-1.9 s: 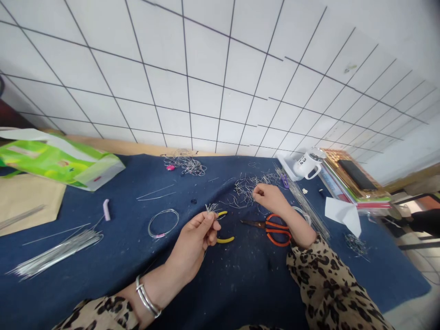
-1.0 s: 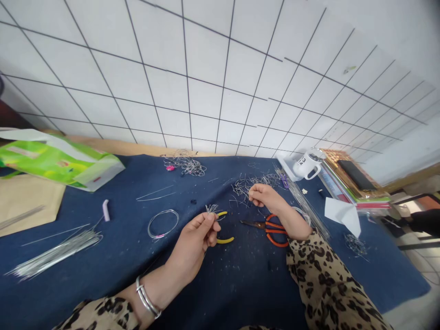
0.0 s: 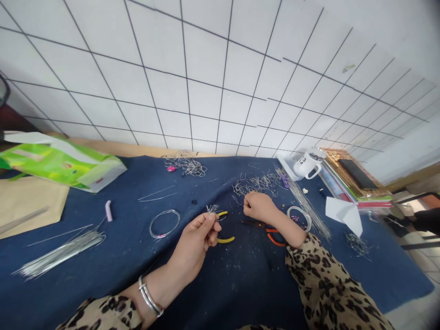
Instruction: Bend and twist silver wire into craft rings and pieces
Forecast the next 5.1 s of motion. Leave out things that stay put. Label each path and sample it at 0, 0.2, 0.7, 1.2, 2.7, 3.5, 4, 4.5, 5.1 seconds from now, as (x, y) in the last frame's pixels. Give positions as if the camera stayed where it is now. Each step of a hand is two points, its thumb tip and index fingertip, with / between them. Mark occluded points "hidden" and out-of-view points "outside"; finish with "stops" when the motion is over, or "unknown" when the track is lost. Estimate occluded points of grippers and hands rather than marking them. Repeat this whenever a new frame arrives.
bundle of bent silver wire pieces: (211, 211) (212, 210) (212, 211) (212, 211) (212, 211) (221, 222) (217, 214) stops
short bent silver wire: hidden hidden hidden hidden (239, 212) (226, 225) (235, 212) (236, 209) (251, 192)
left hand: (215, 215)/(218, 220) (215, 215)/(218, 220) (216, 216)/(218, 220) (216, 216)/(219, 221) (215, 214)/(219, 219) (227, 222)/(228, 231) (221, 218)/(222, 226) (219, 216)/(220, 224) (219, 216)/(222, 222)
right hand: (249, 205)/(249, 207) (247, 201)/(248, 201) (243, 204)/(244, 205) (242, 204)/(241, 202) (249, 205)/(245, 209) (236, 223)/(232, 227) (247, 207)/(242, 207) (245, 209)/(244, 209) (251, 193)/(250, 196)

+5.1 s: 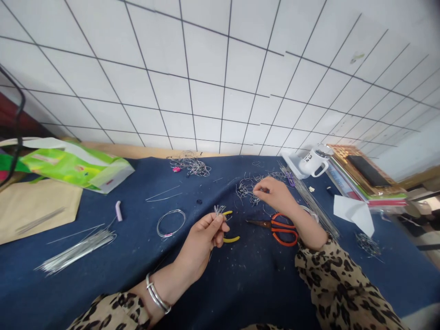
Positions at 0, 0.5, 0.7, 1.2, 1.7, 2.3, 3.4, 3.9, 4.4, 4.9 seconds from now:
bundle of bent silver wire pieces: (219, 212) (219, 212) (219, 213) (219, 213) (220, 214) (218, 214) hidden (190, 217) (201, 243) (209, 249)
short bent silver wire: (256, 192) (224, 213) (233, 200) (223, 217) hidden hidden hidden hidden hidden hidden
right hand: (255, 193)/(255, 195) (233, 213)/(229, 218) (240, 207)/(238, 211) (231, 218)/(223, 217) (232, 223)/(223, 220) (229, 222)/(220, 219) (212, 254)/(209, 248) (213, 243)/(212, 242) (213, 255)/(197, 243) (218, 246)/(206, 245)

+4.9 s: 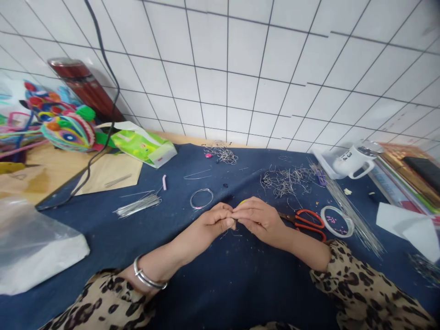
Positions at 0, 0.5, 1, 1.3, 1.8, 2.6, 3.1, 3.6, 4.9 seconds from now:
left hand: (235, 220)/(236, 230) (235, 220)/(235, 231) (240, 224)/(238, 235) (240, 224)/(239, 233) (239, 222)/(238, 234) (242, 225)/(243, 229) (238, 225)/(235, 237) (235, 224)/(235, 240) (235, 230)/(237, 242)
right hand: (242, 222)/(232, 218) (242, 226)/(230, 219) (242, 224)/(238, 221) (243, 221)/(239, 220) (242, 229)/(242, 229) (242, 219)/(243, 226) (241, 226)/(245, 233) (243, 226)/(249, 234) (238, 229)/(236, 244)

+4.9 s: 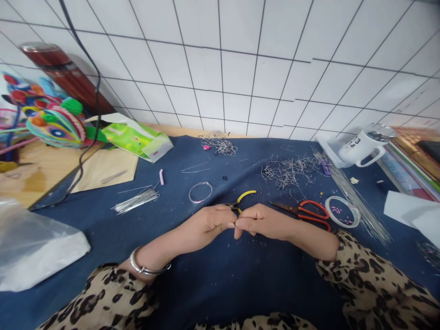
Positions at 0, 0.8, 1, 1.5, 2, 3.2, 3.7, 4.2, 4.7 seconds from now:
bundle of bent silver wire pieces: (235, 223) (235, 215) (234, 212) (235, 210) stops
left hand: (235, 224)/(238, 237) (230, 214)/(235, 219) (227, 211)/(233, 218) (223, 213)/(234, 218) (222, 210)/(234, 215) (219, 207)/(229, 209) (219, 208)/(229, 209) (226, 206)/(232, 207) (220, 206)/(229, 206)
right hand: (238, 224)/(237, 238) (239, 213)/(242, 220) (241, 213)/(239, 218) (238, 214)/(242, 219) (241, 210)/(240, 212) (243, 211)/(245, 214) (245, 212)/(248, 216) (245, 211)/(245, 214) (243, 211)/(245, 214)

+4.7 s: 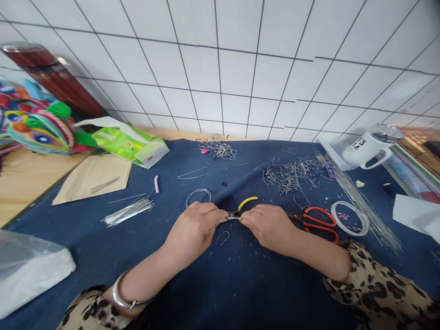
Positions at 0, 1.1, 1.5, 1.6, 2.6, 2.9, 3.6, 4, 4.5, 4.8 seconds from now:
bundle of bent silver wire pieces: (234, 218) (236, 224) (241, 218) (241, 219) (238, 222) (241, 216) (242, 227) (243, 230) (246, 224) (247, 225)
left hand: (220, 217)/(230, 217) (228, 226)/(240, 223) (228, 222)/(235, 222) (228, 223)/(235, 222) (226, 226)/(237, 225) (229, 224)/(236, 223) (239, 232)/(245, 240) (242, 234)/(243, 247) (242, 231)/(244, 243) (243, 236)/(246, 246)
right hand: (245, 221)/(247, 224) (240, 226)/(242, 227) (239, 231)/(241, 218) (240, 228)/(241, 221) (245, 225)/(250, 229) (242, 227)/(241, 216) (249, 229)/(236, 228) (248, 226)/(241, 235) (243, 230)/(237, 229) (244, 234)/(239, 239)

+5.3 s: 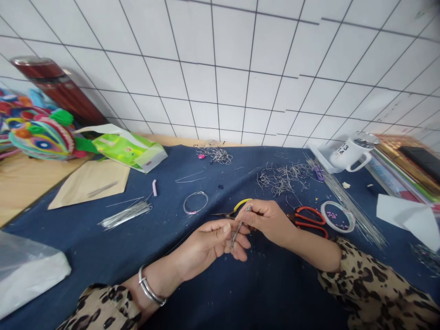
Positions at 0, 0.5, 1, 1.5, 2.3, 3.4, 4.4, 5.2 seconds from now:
bundle of bent silver wire pieces: (239, 227) (240, 221) (239, 222) (238, 226) (240, 222) (233, 230) (233, 243) (234, 244)
left hand: (233, 225)/(247, 231) (239, 231)/(242, 236) (238, 231)/(241, 241) (238, 231)/(242, 242) (227, 232)/(236, 233) (213, 227)/(220, 229) (230, 257)/(232, 247) (232, 250)/(231, 242)
right hand: (241, 215)/(237, 222) (244, 210)/(240, 216) (243, 213)/(240, 219) (240, 219)/(236, 223) (245, 210)/(244, 216) (231, 234)/(230, 235) (228, 263)/(232, 263) (229, 265)/(226, 269)

